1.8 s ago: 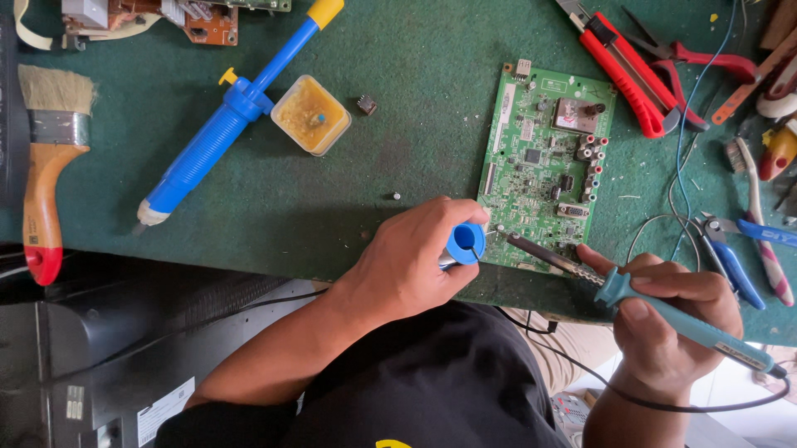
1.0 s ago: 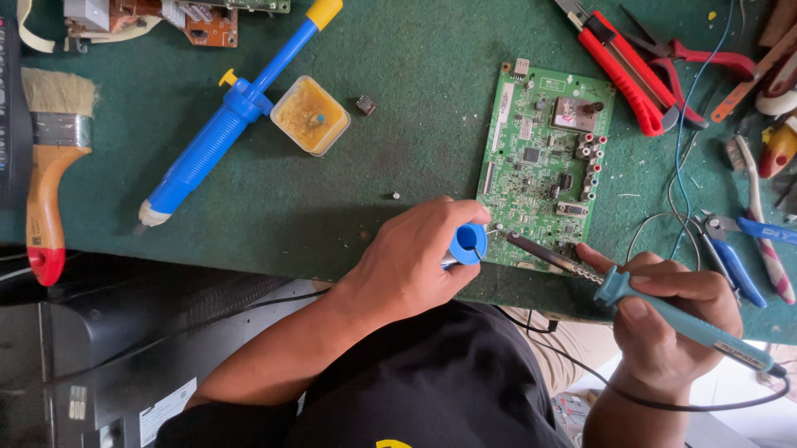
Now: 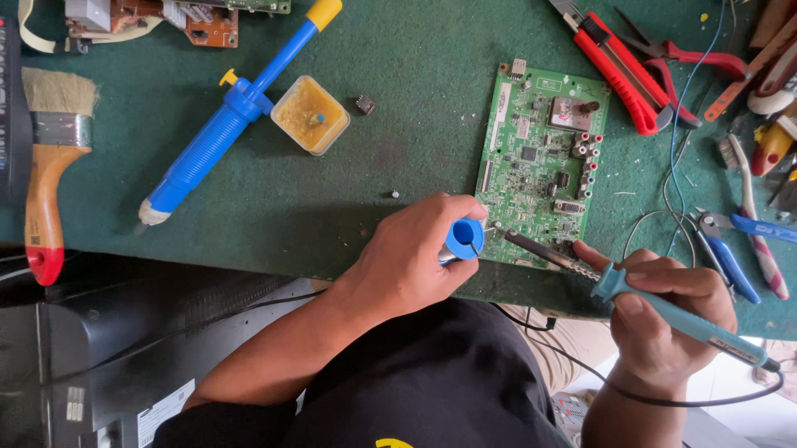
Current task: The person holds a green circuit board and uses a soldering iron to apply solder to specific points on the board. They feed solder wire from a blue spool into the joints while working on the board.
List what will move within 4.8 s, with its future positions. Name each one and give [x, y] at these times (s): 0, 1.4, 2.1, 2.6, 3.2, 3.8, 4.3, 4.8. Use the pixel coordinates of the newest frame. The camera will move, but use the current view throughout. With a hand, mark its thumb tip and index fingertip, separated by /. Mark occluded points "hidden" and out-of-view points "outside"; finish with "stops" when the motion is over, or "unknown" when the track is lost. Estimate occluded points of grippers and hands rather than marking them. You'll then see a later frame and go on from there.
blue solder wire spool: [463, 240] [383, 146] stops
left hand: [465, 253]/[478, 212] [482, 215]/[482, 228] stops

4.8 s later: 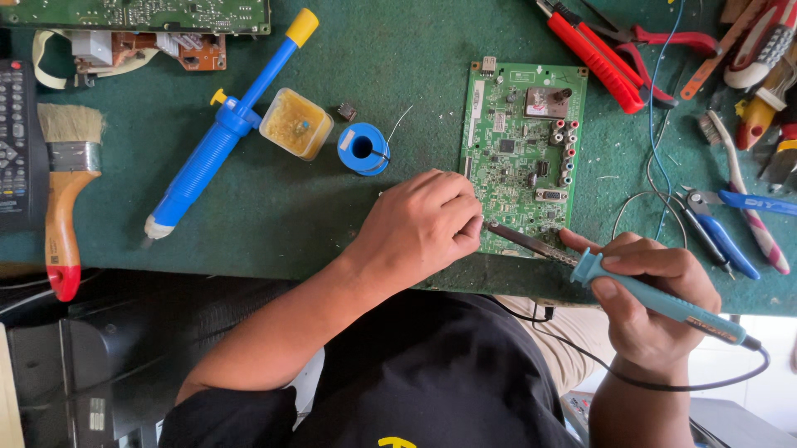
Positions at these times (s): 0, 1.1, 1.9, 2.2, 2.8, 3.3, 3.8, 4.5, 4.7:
teal soldering iron: [604, 275] [605, 273] [608, 274] [772, 336] [669, 263] [647, 227] [630, 252] [623, 252] [621, 253]
blue solder wire spool: [362, 148] [362, 148] [362, 148] [362, 148] [362, 148] [371, 152] [416, 185] [435, 207] [435, 207]
left hand: [462, 206]/[462, 222] [462, 204]/[464, 220] [460, 206]/[464, 222] [474, 229]/[470, 219] [444, 212]/[438, 199] [384, 150]/[371, 107] [430, 202]/[441, 139] [442, 194]/[454, 163] [436, 182]/[454, 168]
right hand: [603, 281]/[615, 272] [603, 279]/[614, 270] [614, 282]/[624, 272] [740, 262]/outside [690, 285]/[693, 262] [668, 243]/[668, 226] [653, 273]/[645, 249] [642, 265]/[638, 253] [643, 262]/[635, 250]

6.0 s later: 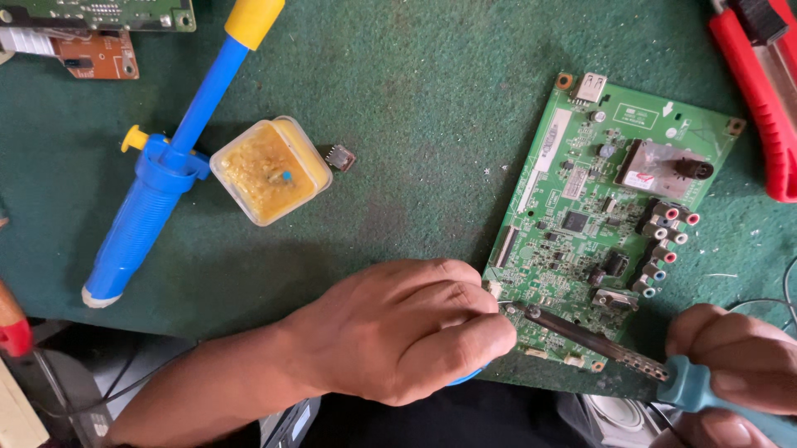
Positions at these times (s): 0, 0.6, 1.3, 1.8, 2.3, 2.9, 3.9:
blue solder wire spool: [464, 372] [470, 371] [431, 260] [376, 222] stops
left hand: [479, 325]/[503, 327] [486, 321]/[510, 322] [453, 262]/[452, 217] [508, 331]/[493, 313] [494, 324]/[488, 315] [497, 308]/[494, 314] [503, 308]/[504, 314]

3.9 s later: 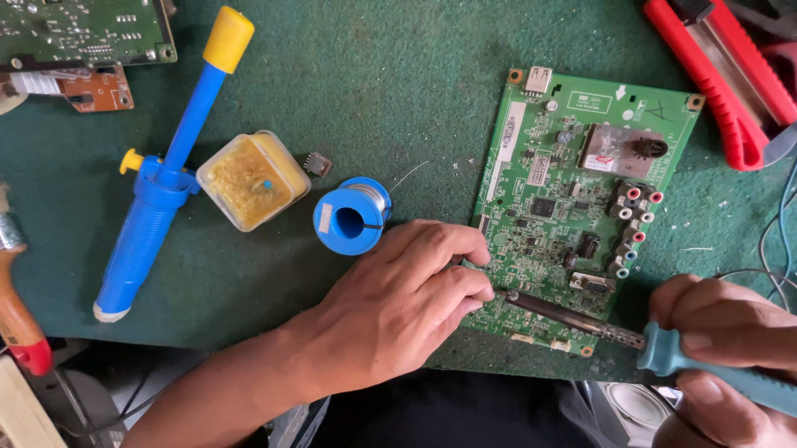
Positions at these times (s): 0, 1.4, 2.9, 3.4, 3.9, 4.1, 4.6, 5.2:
teal soldering iron: [673, 353] [674, 355] [660, 369] stops
left hand: [475, 290]/[475, 295] [455, 289]/[482, 299] [471, 301]/[467, 311] [474, 293]/[469, 310] stops
right hand: [695, 385]/[691, 348] [697, 387]/[695, 351] [675, 399]/[684, 364] [670, 400]/[680, 366] stops

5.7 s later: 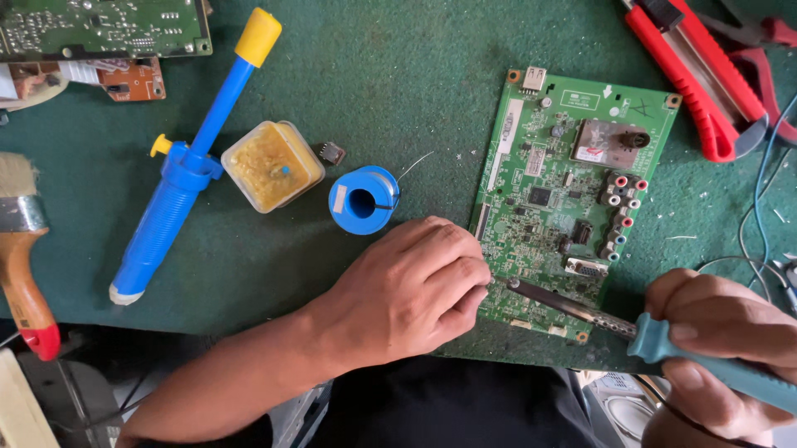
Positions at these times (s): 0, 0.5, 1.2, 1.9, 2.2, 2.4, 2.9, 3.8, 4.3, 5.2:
right hand: [677, 373]/[682, 336] [674, 374]/[681, 340] [674, 370]/[680, 336] [673, 365]/[679, 333] [675, 367]/[682, 333] [675, 367]/[681, 333] [672, 377]/[679, 343] [667, 380]/[676, 346] [665, 378]/[674, 346] [658, 379]/[667, 350]

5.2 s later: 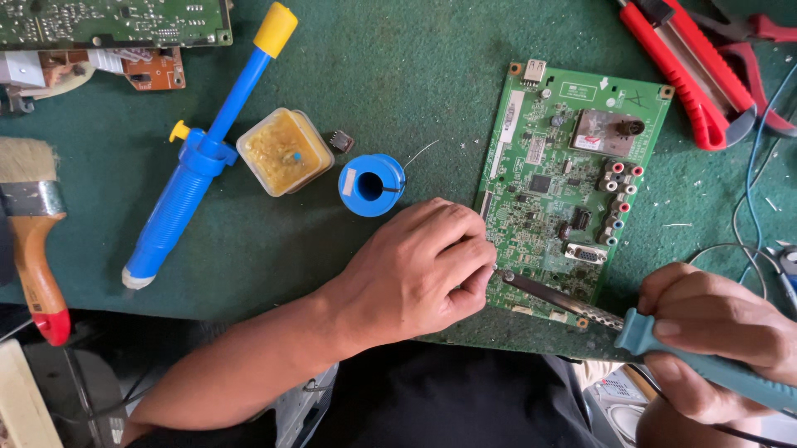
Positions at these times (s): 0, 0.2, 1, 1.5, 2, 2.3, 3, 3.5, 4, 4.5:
left hand: [475, 251]/[474, 267] [477, 251]/[476, 265] [480, 252]/[476, 268] [481, 254]/[475, 268] [483, 258]/[480, 266] [471, 260]/[469, 266] [482, 261]/[475, 262] [491, 263]/[484, 264] [484, 262]/[484, 267] [476, 265]/[477, 264]
right hand: [655, 362]/[663, 333] [655, 362]/[663, 333] [652, 363]/[666, 334] [651, 361]/[663, 331] [663, 363]/[672, 332] [672, 363]/[681, 326] [666, 356]/[672, 322] [664, 352]/[676, 318] [663, 353]/[676, 319] [671, 363]/[675, 328]

